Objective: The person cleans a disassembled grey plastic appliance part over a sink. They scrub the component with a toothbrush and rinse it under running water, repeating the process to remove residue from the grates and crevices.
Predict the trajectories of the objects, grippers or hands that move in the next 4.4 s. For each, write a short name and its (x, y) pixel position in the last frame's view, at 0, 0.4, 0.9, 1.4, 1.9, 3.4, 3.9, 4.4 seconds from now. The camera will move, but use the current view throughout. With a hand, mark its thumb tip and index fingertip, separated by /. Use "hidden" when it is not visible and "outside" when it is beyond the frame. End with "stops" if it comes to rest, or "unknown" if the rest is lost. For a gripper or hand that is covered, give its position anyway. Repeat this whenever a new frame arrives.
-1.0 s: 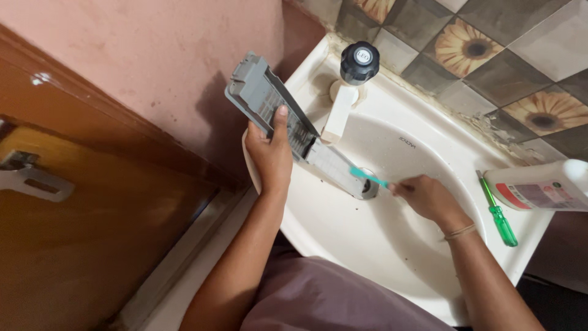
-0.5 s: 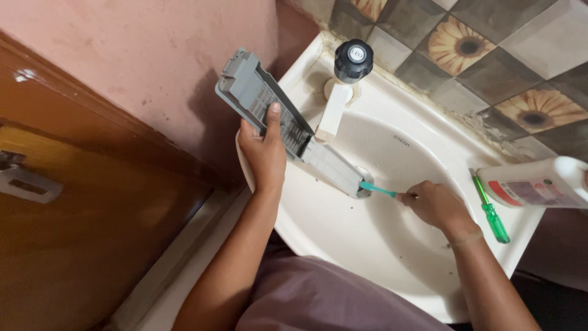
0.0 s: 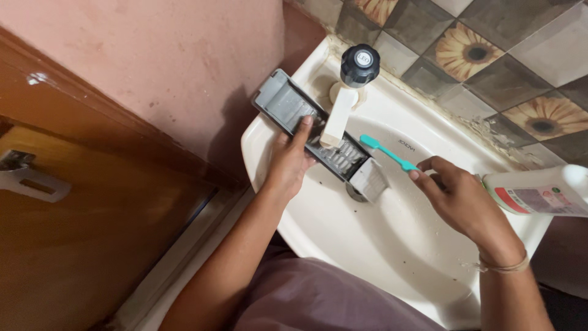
grey plastic lint filter: (329, 147) (338, 160) (335, 158) (334, 159) (337, 162) (348, 167) (338, 171) (338, 170)
teal toothbrush: (402, 163) (385, 178) (375, 171) (380, 164) (370, 170) (368, 165) (363, 174) (347, 156)
left hand: (307, 119)/(315, 118) (320, 135)/(330, 140) (316, 130)/(324, 138) (317, 129)/(324, 140) (318, 133)/(326, 142) (316, 142)/(326, 142) (306, 150)/(309, 153) (310, 154)/(314, 150)
right hand: (411, 173)/(419, 177) (393, 190)/(397, 179) (382, 186)/(387, 177) (384, 180)/(391, 173) (372, 181)/(377, 172) (376, 177)/(383, 170) (374, 184)/(382, 179) (359, 169)/(365, 165)

